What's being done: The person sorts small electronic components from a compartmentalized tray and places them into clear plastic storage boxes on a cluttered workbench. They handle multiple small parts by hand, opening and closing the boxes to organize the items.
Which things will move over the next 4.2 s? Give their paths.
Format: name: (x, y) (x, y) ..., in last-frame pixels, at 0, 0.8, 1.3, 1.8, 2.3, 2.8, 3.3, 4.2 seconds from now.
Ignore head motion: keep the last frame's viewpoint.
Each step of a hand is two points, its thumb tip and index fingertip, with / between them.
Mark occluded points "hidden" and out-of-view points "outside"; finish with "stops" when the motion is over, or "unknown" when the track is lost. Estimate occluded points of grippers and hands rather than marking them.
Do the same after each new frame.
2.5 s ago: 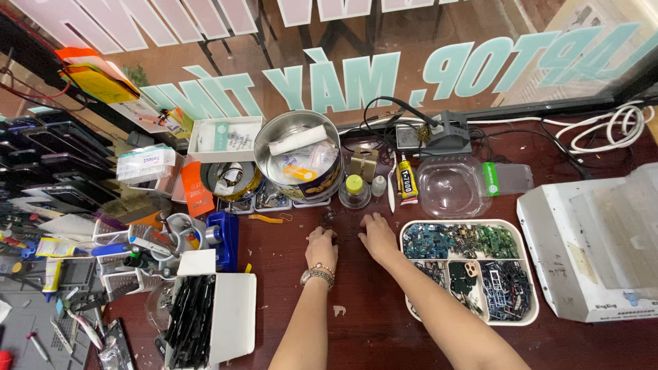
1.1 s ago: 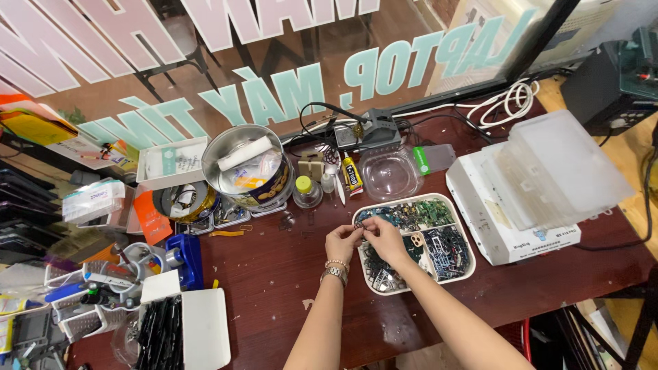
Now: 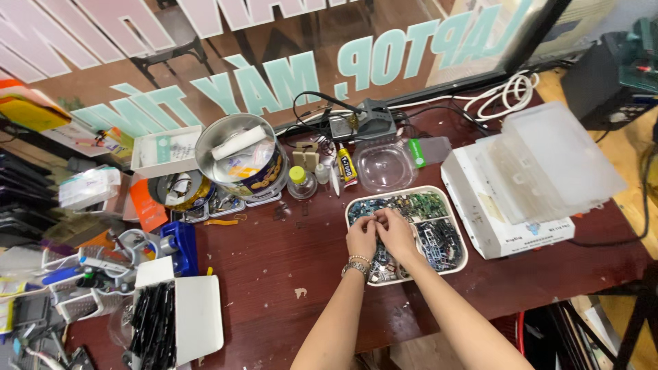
small dark electronic component: hidden hidden hidden (301, 210) (331, 207) (396, 217) (421, 223) hidden
left hand: (371, 221)/(372, 219) (300, 226)/(288, 225) (299, 225)/(283, 220) (297, 212)/(293, 211) (329, 208)/(328, 203) (394, 220)/(393, 213) (406, 228)/(407, 222) (280, 229)/(277, 213)
right hand: (377, 223)/(377, 214) (302, 209)/(309, 201) (309, 216)/(314, 212) (306, 211)/(308, 209) (334, 213)/(333, 210) (398, 224)/(396, 218) (422, 228)/(428, 216) (303, 223)/(295, 206)

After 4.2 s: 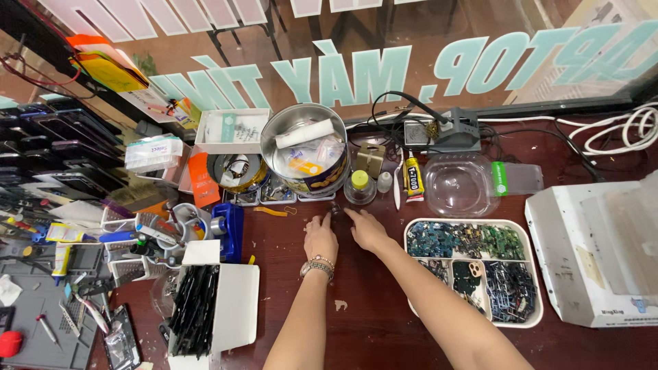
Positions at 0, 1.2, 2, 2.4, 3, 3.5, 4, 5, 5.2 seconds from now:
white compartment tray of components: (472, 272) (472, 272) (472, 272) (472, 272) (472, 272) (472, 272) (468, 262) (416, 254) (416, 264)
small dark electronic component: (335, 211) hidden hidden (376, 244) (481, 271) (513, 286) hidden hidden hidden
left hand: (329, 229)/(329, 213) (323, 229)/(316, 223) (346, 250)/(346, 247) (371, 247)/(371, 244) (473, 272)/(468, 266) (492, 285)/(494, 276) (434, 250)/(421, 234) (341, 245)/(352, 245) (339, 247)/(350, 245)
right hand: (354, 228)/(347, 207) (363, 221)/(365, 215) (364, 243)/(368, 238) (382, 245)/(379, 243) (489, 278)/(490, 274) (516, 305)/(519, 286) (524, 274)/(536, 260) (480, 236)/(483, 235) (481, 242)/(484, 244)

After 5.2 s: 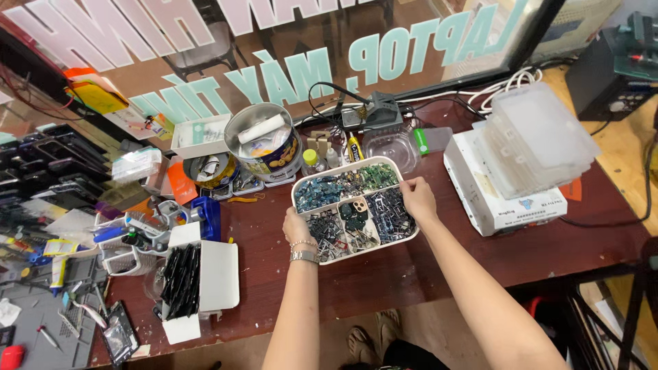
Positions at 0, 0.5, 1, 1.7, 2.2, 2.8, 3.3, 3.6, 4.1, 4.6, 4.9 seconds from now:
white compartment tray of components: (356, 210) (416, 227) (541, 270) outside outside outside hidden hidden hidden hidden hidden
left hand: (290, 206)/(302, 207) (349, 198)/(360, 200) (471, 205)/(482, 211) outside outside unknown
right hand: (402, 182)/(407, 185) (484, 213)/(486, 227) (639, 297)/(625, 309) outside outside unknown

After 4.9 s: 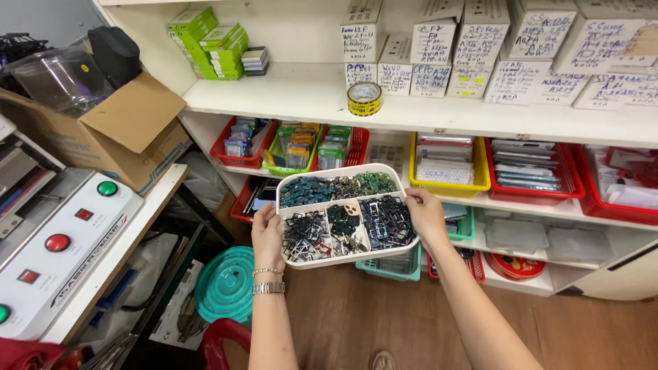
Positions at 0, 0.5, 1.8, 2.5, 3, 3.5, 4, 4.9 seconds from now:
white compartment tray of components: (347, 215) (319, 171) (297, 88) (295, 84) (298, 84) (298, 84) hidden hidden
left hand: (278, 215)/(274, 203) (260, 190)/(263, 189) (280, 115)/(258, 119) (294, 120)/(271, 113) (259, 143)/(258, 141) (213, 233)/(214, 226) outside outside
right hand: (408, 198)/(406, 194) (365, 146)/(362, 143) (316, 108)/(329, 94) (306, 113)/(316, 97) (271, 141)/(270, 127) (234, 223)/(225, 216) outside outside

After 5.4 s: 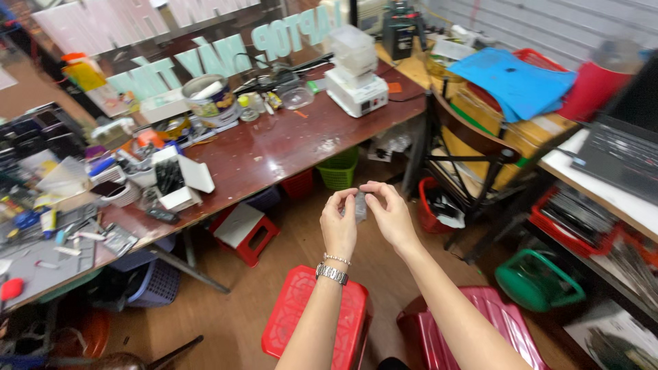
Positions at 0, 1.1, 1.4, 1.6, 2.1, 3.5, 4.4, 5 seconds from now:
white cardboard box: (179, 179) (179, 179) (179, 179) (179, 179) (179, 179) (203, 159) (251, 126) (257, 121)
bunch of black phone parts: (169, 177) (169, 177) (169, 177) (169, 177) (169, 177) (199, 150) (261, 113) (283, 119)
left hand: (350, 196)/(355, 192) (288, 145)/(289, 144) (284, 125)/(286, 124) (277, 114)/(278, 113) (241, 119)/(241, 118) (191, 149)/(185, 159) (259, 118)/(234, 117) (270, 118)/(242, 112)
right hand: (368, 196)/(363, 188) (296, 137)/(289, 136) (296, 120)/(291, 120) (290, 106)/(285, 107) (253, 111)/(248, 114) (214, 154)/(207, 147) (259, 116)/(264, 123) (285, 122)/(289, 121)

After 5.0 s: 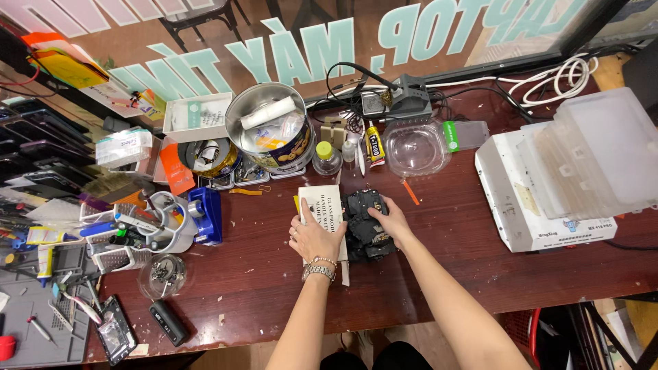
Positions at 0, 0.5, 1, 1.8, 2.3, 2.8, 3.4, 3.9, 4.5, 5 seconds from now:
white cardboard box: (322, 221) (326, 227) (332, 228) (263, 220) (249, 225) (227, 216) (230, 206) stops
bunch of black phone parts: (368, 223) (343, 220) stops
left hand: (346, 226)/(300, 200) (309, 212)/(314, 213) (354, 221)/(304, 201) (235, 216)/(234, 215) (216, 238)/(209, 235) (231, 247)/(227, 233) (278, 216)/(275, 206) (391, 201)/(391, 196) (543, 165)/(508, 159) (605, 152)/(519, 152)
right hand: (369, 210)/(377, 196) (338, 225)/(336, 220) (361, 219)/(353, 213) (307, 220)/(305, 216) (264, 234)/(270, 213) (247, 240)/(256, 217) (287, 210)/(287, 202) (402, 198)/(401, 189) (601, 164)/(599, 155) outside/(643, 157)

